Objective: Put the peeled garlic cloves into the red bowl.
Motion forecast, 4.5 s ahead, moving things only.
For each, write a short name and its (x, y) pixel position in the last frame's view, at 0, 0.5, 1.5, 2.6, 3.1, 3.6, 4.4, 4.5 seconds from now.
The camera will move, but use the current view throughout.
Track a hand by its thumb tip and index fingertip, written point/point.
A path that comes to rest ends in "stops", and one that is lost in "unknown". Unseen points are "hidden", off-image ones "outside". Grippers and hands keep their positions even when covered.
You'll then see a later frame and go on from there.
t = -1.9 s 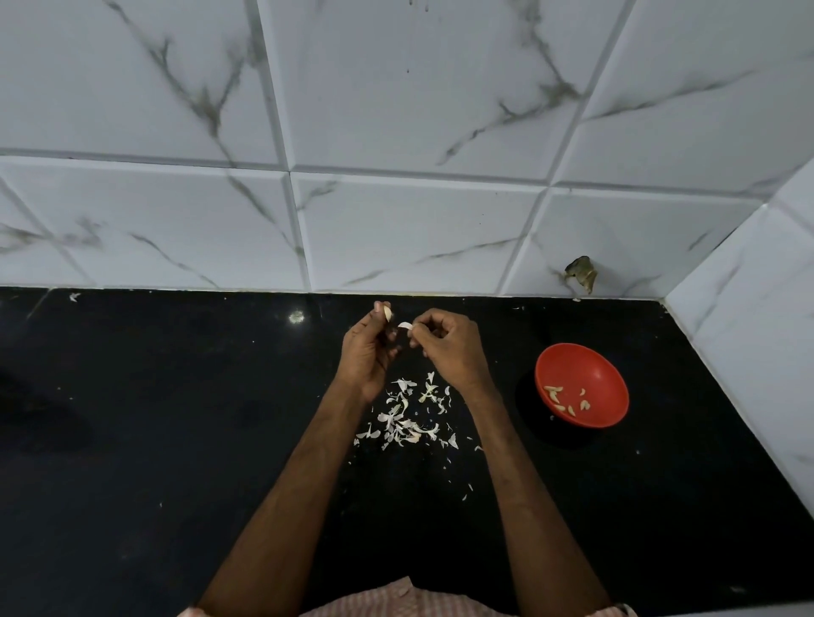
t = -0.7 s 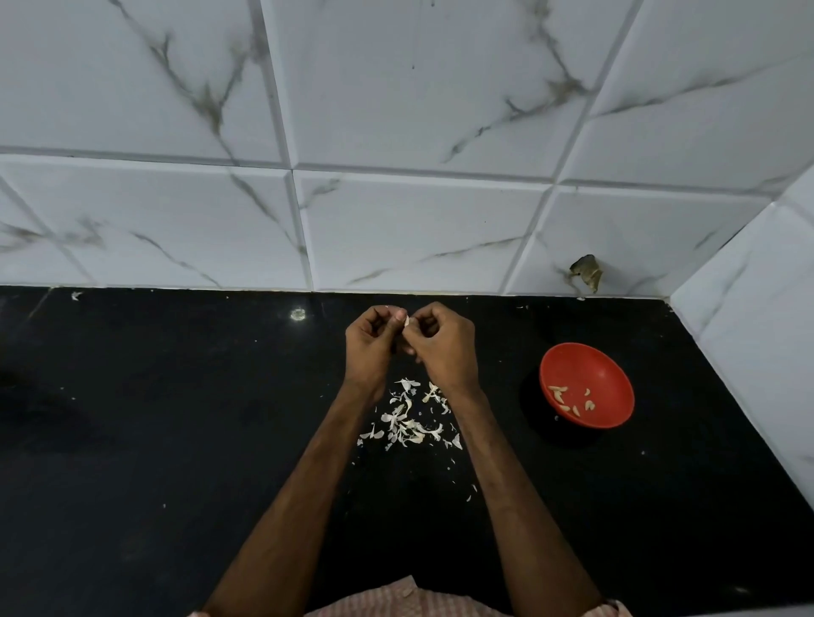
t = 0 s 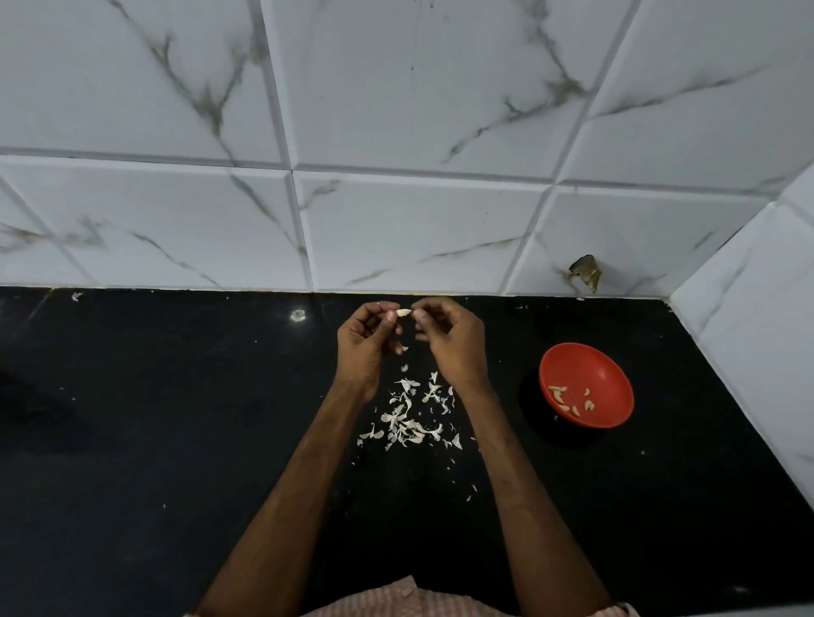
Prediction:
left hand: (394, 319)/(397, 311) (404, 314)/(403, 313) (402, 312)/(412, 321) (406, 315)/(411, 308) (402, 312)/(400, 313) (404, 318)/(401, 318) (406, 324)/(410, 315) (402, 322)/(408, 312)

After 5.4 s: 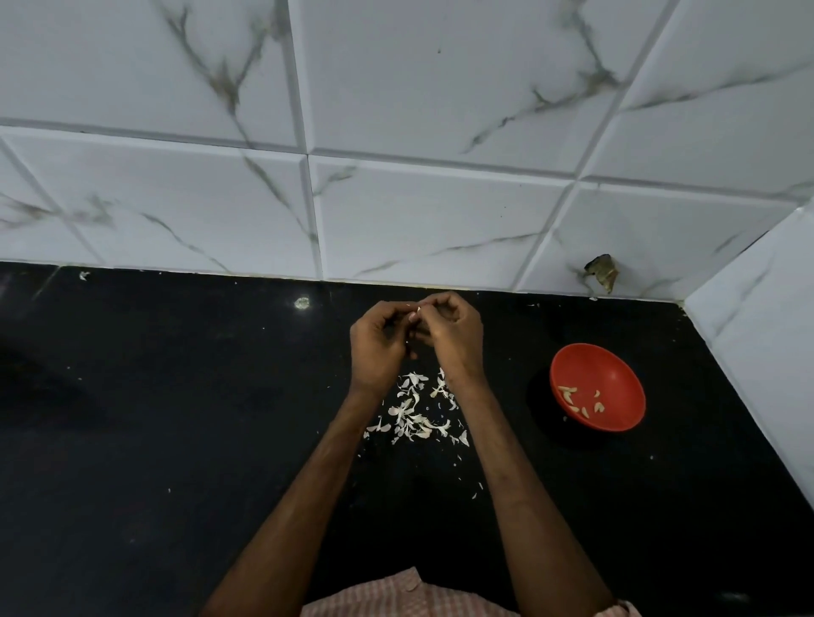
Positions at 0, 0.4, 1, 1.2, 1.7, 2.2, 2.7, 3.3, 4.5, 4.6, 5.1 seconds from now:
small pale garlic clove: (417, 310) (418, 309) (417, 314) (413, 310) (403, 309) (401, 307) (400, 305) (405, 307) (409, 302) (412, 302) (418, 302)
left hand: (408, 319)/(418, 308) (414, 315)/(419, 307) (413, 320)/(417, 315) (407, 317)/(413, 311) (402, 317)/(405, 307) (402, 313)/(406, 313) (392, 306)/(401, 305) (401, 312)/(403, 308) (402, 310)/(404, 303) (406, 312)/(406, 305) (412, 312)/(410, 311)
right hand: (420, 312)/(420, 307) (418, 314)/(418, 308) (422, 313)/(418, 309) (424, 309)/(418, 299) (409, 312)/(408, 304) (409, 311)/(410, 306) (422, 309)/(419, 300) (413, 308)/(413, 311) (416, 301)/(417, 301) (420, 302)/(424, 297) (427, 306)/(434, 296)

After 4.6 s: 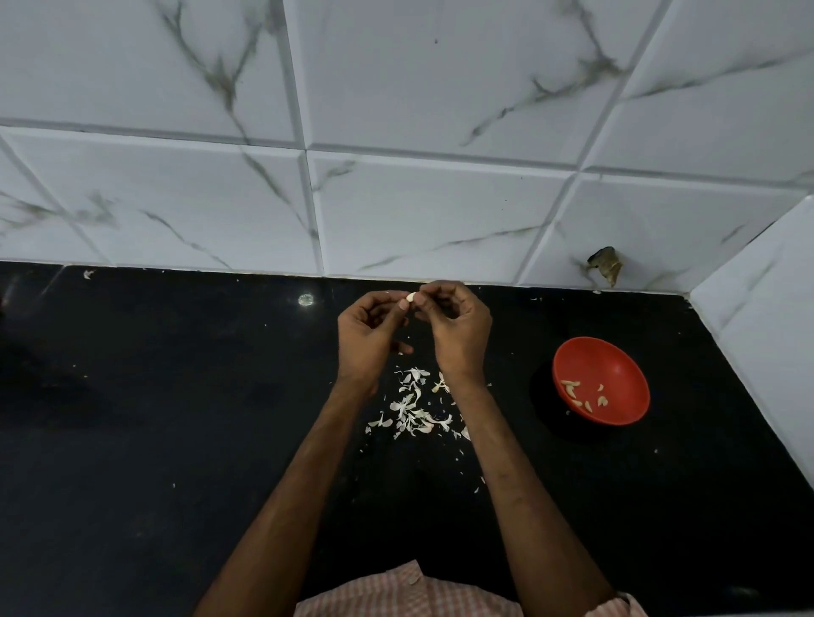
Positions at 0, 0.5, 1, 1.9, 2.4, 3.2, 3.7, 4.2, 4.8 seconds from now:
small pale garlic clove: (411, 296) (417, 296) (415, 299) (409, 305) (410, 310) (396, 317) hidden hidden (582, 384)
left hand: (405, 307)/(406, 300) (412, 307)/(409, 305) (411, 306)/(409, 308) (406, 308)/(403, 311) (405, 314)/(404, 315) (394, 315)/(387, 325) (437, 324)/(433, 338) (531, 349)/(536, 357) (598, 378)/(614, 392)
right hand: (419, 296)/(423, 291) (426, 300)/(433, 290) (424, 299)/(418, 301) (415, 306)/(412, 308) (415, 311)/(413, 312) (423, 347)/(428, 345) (476, 343)/(467, 331) (558, 344)/(516, 329) (689, 398)/(640, 374)

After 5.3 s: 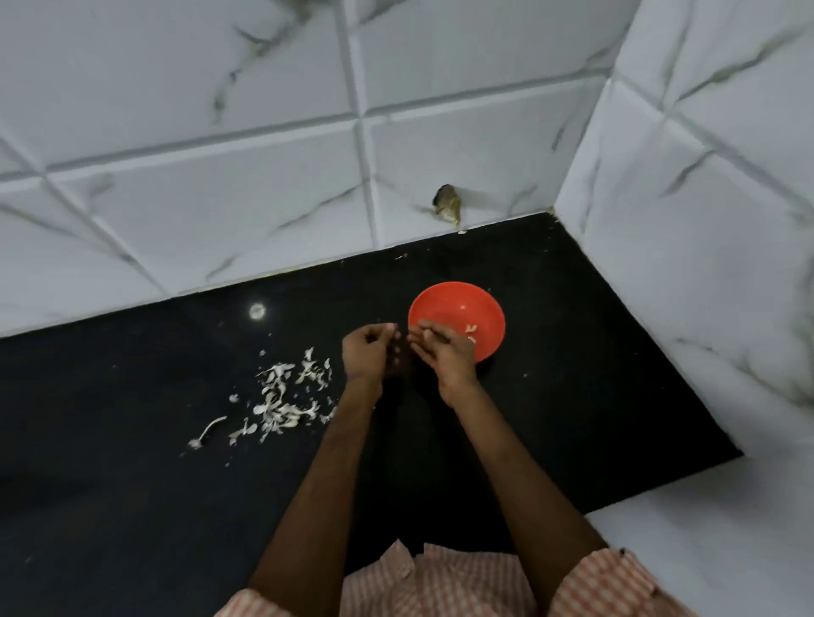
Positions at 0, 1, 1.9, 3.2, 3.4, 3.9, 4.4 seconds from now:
pinkish-white garlic clove: hidden hidden (226, 410) (291, 363) (283, 362) stops
left hand: (391, 327)/(397, 330) (237, 401)/(238, 400) (219, 407)/(224, 398) (266, 368)/(275, 356) (276, 366)/(279, 373) (280, 356)/(276, 366) (279, 360)/(274, 373)
right hand: (423, 337)/(416, 328) (312, 399)/(301, 391) (226, 402)/(226, 393) (301, 367)/(293, 360) (291, 367)/(282, 358) (288, 358)/(285, 357) (293, 357)/(288, 366)

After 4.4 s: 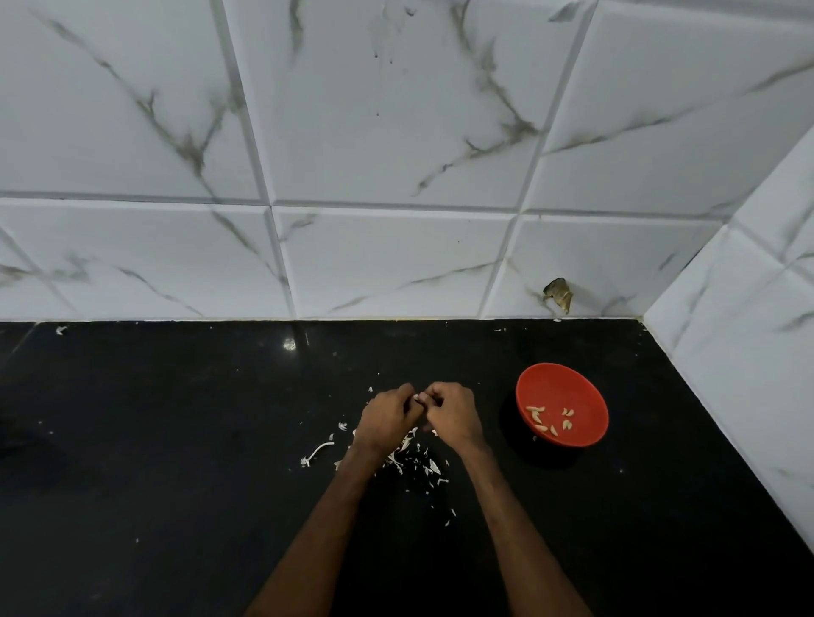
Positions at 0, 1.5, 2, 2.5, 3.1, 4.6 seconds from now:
pinkish-white garlic clove: (416, 398) (416, 399) (414, 398) (411, 390) (403, 373) (412, 364)
left hand: (418, 399)/(409, 410) (416, 402)/(402, 416) (410, 402)/(405, 415) (406, 391)/(406, 410) (402, 379)/(396, 397) (405, 359)/(401, 382)
right hand: (424, 399)/(420, 407) (422, 401)/(422, 411) (420, 395)/(420, 407) (415, 389)/(410, 386) (409, 376)/(404, 373) (414, 362)/(409, 373)

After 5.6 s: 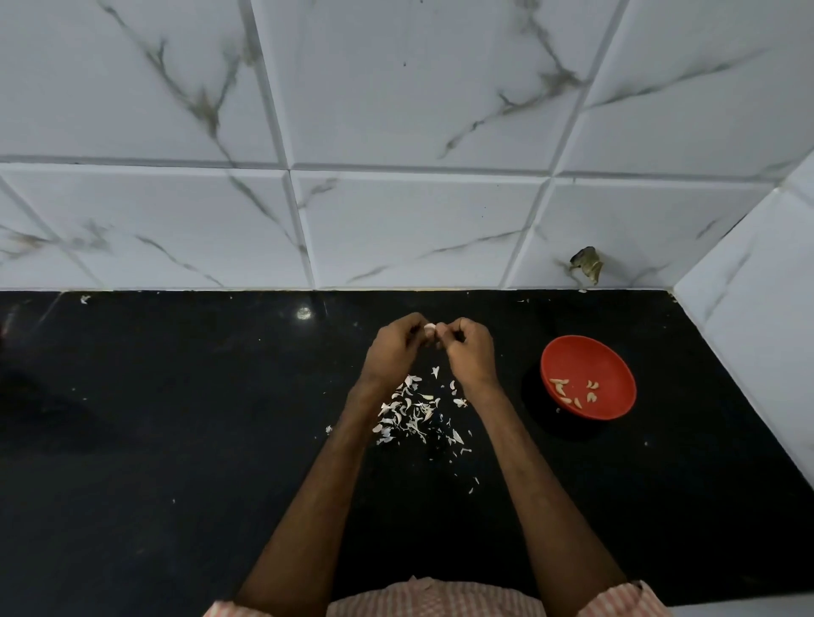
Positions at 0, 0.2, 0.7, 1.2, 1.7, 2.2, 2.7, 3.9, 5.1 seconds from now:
left hand: (430, 331)/(431, 338) (427, 333)/(426, 325) (428, 324)/(433, 351) (429, 319)/(434, 341) (424, 318)/(432, 338) (426, 325)/(426, 327) (432, 322)/(431, 314) (426, 321)/(422, 309) (428, 335)/(424, 328)
right hand: (438, 327)/(437, 339) (439, 325)/(436, 341) (437, 323)/(438, 333) (441, 315)/(435, 334) (439, 312)/(433, 333) (436, 313)/(437, 331) (439, 306)/(429, 319) (444, 311)/(440, 315) (429, 334)/(434, 334)

